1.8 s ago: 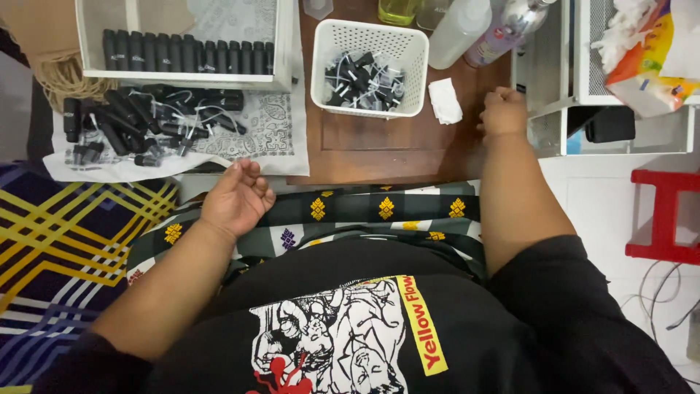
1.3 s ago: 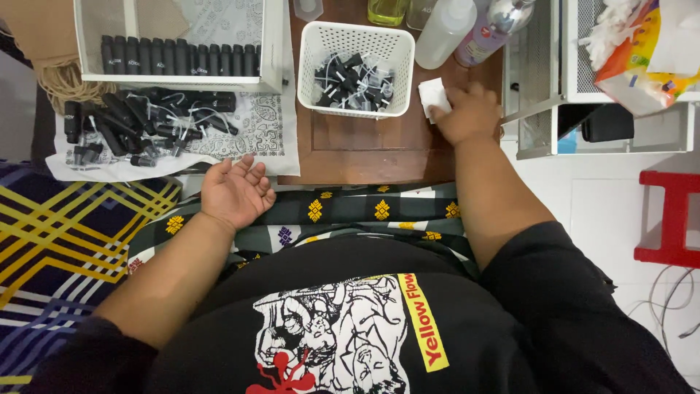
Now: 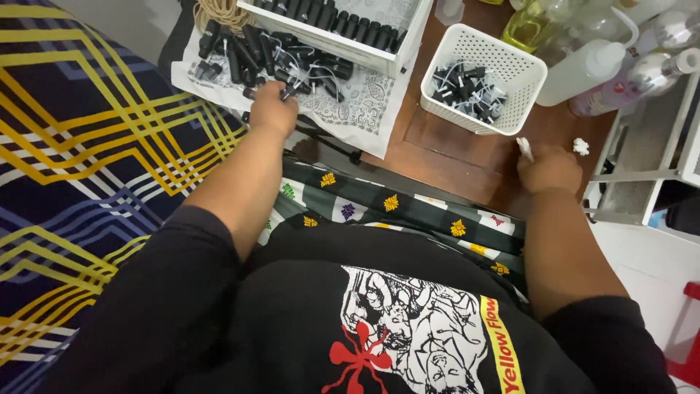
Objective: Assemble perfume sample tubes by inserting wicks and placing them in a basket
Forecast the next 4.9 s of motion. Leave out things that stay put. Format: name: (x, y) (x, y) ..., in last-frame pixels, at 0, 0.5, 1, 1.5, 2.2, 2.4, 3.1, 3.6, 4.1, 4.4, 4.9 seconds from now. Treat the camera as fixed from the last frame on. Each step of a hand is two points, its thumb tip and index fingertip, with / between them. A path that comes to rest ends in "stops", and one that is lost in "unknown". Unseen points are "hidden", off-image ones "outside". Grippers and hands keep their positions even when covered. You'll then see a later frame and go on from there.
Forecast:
folded white tissue: (524, 148) (507, 158) (514, 161) stops
small white tissue wad: (581, 146) (581, 146) (581, 146) (581, 146) (581, 146) (581, 146) (581, 146) (581, 146) (575, 142) (566, 148) (556, 151)
black spray pump with tube: (288, 91) (295, 88) (286, 92) (321, 105) (406, 188) (405, 185) (422, 175) (463, 158) (458, 131) stops
left hand: (291, 97)/(284, 85) (292, 95)/(290, 87) (280, 87)/(296, 96) (313, 98)/(320, 99) (404, 179)/(398, 203) (404, 168)/(402, 197) (414, 167)/(413, 179) (408, 154)/(410, 163) (409, 151)/(407, 151) (411, 146)/(410, 144) (423, 134)/(429, 130)
right hand: (525, 158)/(532, 157) (520, 154)/(535, 158) (532, 159)/(539, 155) (536, 167)/(538, 163) (390, 200)/(399, 184) (400, 188)/(403, 183) (417, 167)/(418, 181) (463, 149)/(457, 164) (565, 144)/(579, 133) (562, 148)/(569, 145) (546, 152)/(554, 144)

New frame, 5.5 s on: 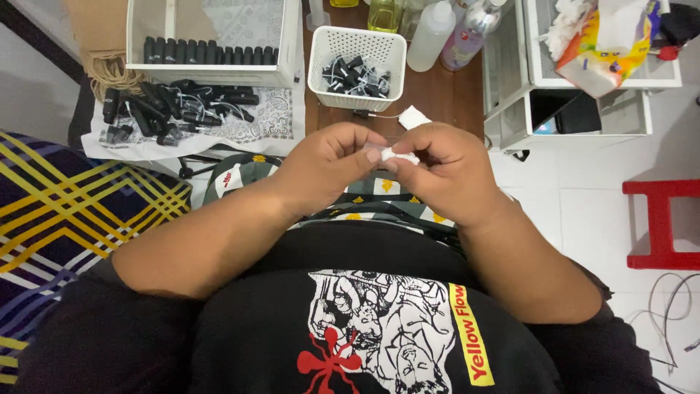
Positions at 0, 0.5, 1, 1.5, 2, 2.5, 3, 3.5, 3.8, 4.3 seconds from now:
small white tissue wad: (399, 156) (389, 185) (386, 188) (383, 190) (360, 177) (371, 180) (359, 171) stops
small clear plastic cap: (377, 152) (376, 172) (374, 172) (370, 186) (353, 175) (353, 172) (353, 169) (354, 170) (356, 174) (353, 169)
left hand: (375, 150)/(383, 142) (376, 163)/(380, 170) (375, 165)/(382, 172) (381, 191)/(381, 176) (362, 178)/(365, 166) (373, 184)/(377, 168) (355, 167)/(358, 173) (359, 179)/(361, 155) (355, 167)/(361, 171) (362, 180)/(353, 150)
right hand: (387, 161)/(397, 150) (390, 183)/(385, 172) (389, 197)/(387, 179) (387, 193)/(392, 183) (369, 181)/(370, 174) (379, 178)/(375, 181) (367, 174)/(368, 173) (370, 170)/(369, 169) (363, 176)/(366, 179) (370, 171)/(368, 171)

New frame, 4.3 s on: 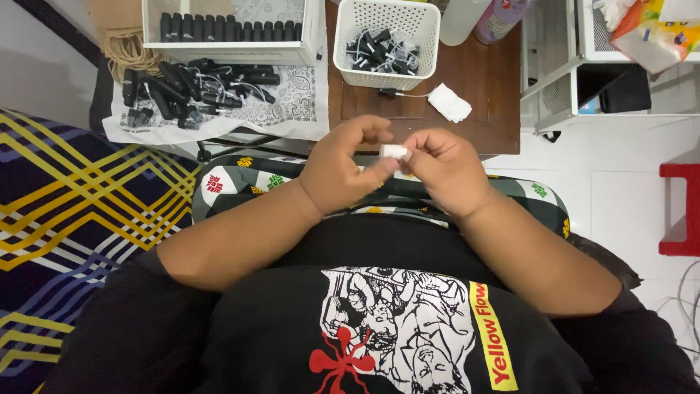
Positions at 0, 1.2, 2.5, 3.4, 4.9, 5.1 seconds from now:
small white tissue wad: (396, 152) (381, 152) (368, 174) (426, 102) (439, 115) (426, 108)
black spray pump with tube: (389, 92) (389, 92) (389, 92) (389, 92) (386, 110) (399, 108)
small clear plastic cap: (386, 151) (371, 149) hidden (386, 69) hidden hidden
left hand: (397, 163)/(387, 130) (378, 150)/(384, 148) (361, 163)/(359, 165) (394, 74)/(385, 65) (385, 112)/(389, 116) (401, 97)/(405, 99)
right hand: (404, 153)/(402, 153) (391, 152)/(387, 153) (368, 171)/(374, 174) (433, 107)/(437, 102) (441, 121)/(433, 104) (425, 111)/(425, 101)

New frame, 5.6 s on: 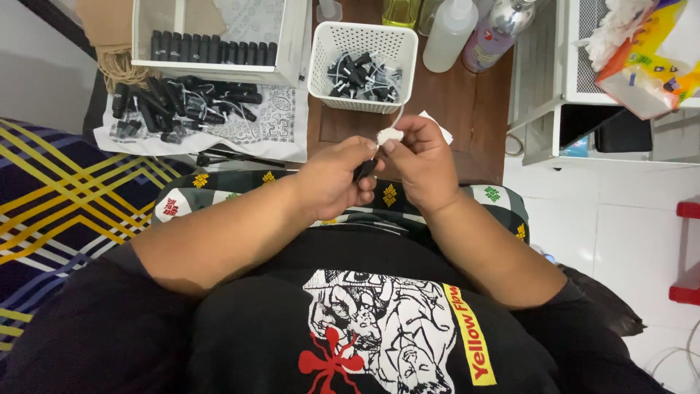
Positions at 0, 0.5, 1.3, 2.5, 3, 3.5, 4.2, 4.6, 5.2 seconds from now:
small white tissue wad: (389, 136) (352, 158) (340, 157) (293, 168) (328, 139) (321, 165) (363, 78) (365, 108) (322, 163)
black spray pump with tube: (366, 167) (334, 185) (309, 189) (277, 187) (286, 189) (284, 186) (283, 180) (292, 164) (307, 171)
left hand: (375, 146)/(374, 149) (347, 162)/(343, 169) (313, 186)/(317, 190) (281, 182)/(280, 185) (288, 191)/(288, 190) (292, 172)/(288, 175) (289, 166)/(292, 165) (295, 172)/(292, 159) (309, 176)/(309, 167)
right hand: (384, 142)/(393, 121) (353, 172)/(361, 139) (340, 152)/(344, 144) (287, 174)/(290, 158) (323, 137)/(327, 132) (319, 162)/(308, 156) (354, 82)/(361, 88) (348, 108)/(366, 105) (324, 153)/(314, 149)

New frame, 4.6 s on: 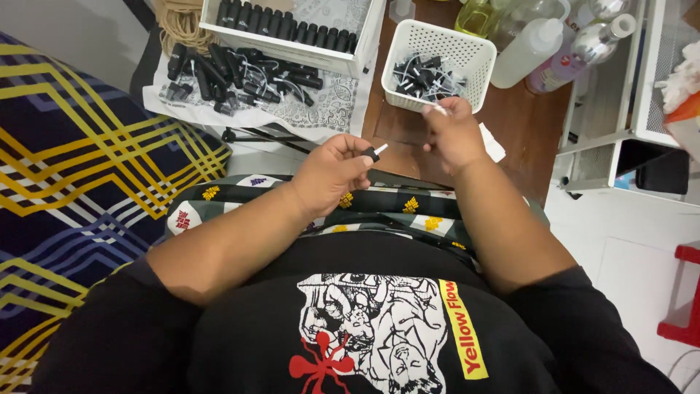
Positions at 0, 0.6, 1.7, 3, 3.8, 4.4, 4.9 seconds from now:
small white tissue wad: (437, 109) (400, 158) (402, 172) (441, 166) (494, 138) (525, 121) (517, 127)
black spray pump with tube: (371, 154) (382, 162) (394, 169) (430, 149) (440, 141) hidden hidden
left hand: (371, 163)/(368, 149) (383, 168)/(381, 159) (398, 165)/(395, 160) (446, 157)/(441, 141) (444, 137)/(448, 125) (410, 88)/(420, 84) (266, 81)/(266, 82)
right hand: (423, 107)/(437, 107) (406, 148)/(392, 143) (403, 171)/(405, 161) (438, 159)/(442, 152) (449, 140)/(454, 134) (520, 122)/(521, 117) (523, 123)/(520, 123)

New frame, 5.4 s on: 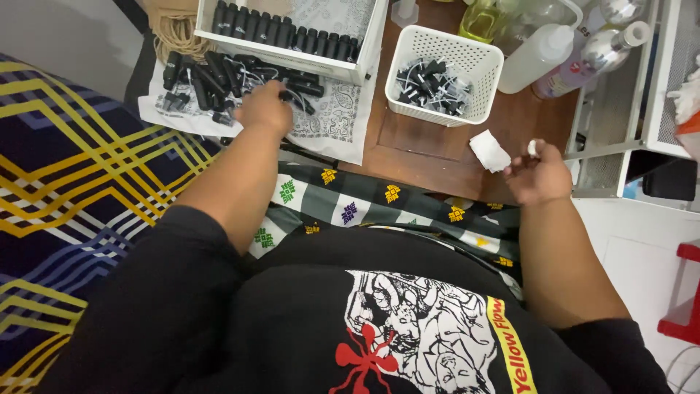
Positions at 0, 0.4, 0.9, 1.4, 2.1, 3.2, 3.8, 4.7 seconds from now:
small white tissue wad: (533, 148) (540, 161) (569, 143) (640, 116) (472, 134) hidden (575, 125) hidden
black spray pump with tube: hidden hidden hidden (329, 65) (435, 166) (424, 196) (408, 186) (417, 190)
left hand: (281, 102)/(283, 90) (280, 95)/(280, 85) (291, 72)/(288, 73) (327, 18)/(341, 24) (460, 128)/(456, 143) (440, 183)/(432, 186) (428, 168)/(423, 169) (436, 166)/(436, 181)
right hand: (536, 143)/(531, 146) (544, 156)/(540, 160) (573, 139)/(570, 137) (666, 105)/(648, 121) (475, 139)/(488, 121) (447, 144)/(445, 144) (600, 88)/(595, 100) (465, 127)/(454, 157)

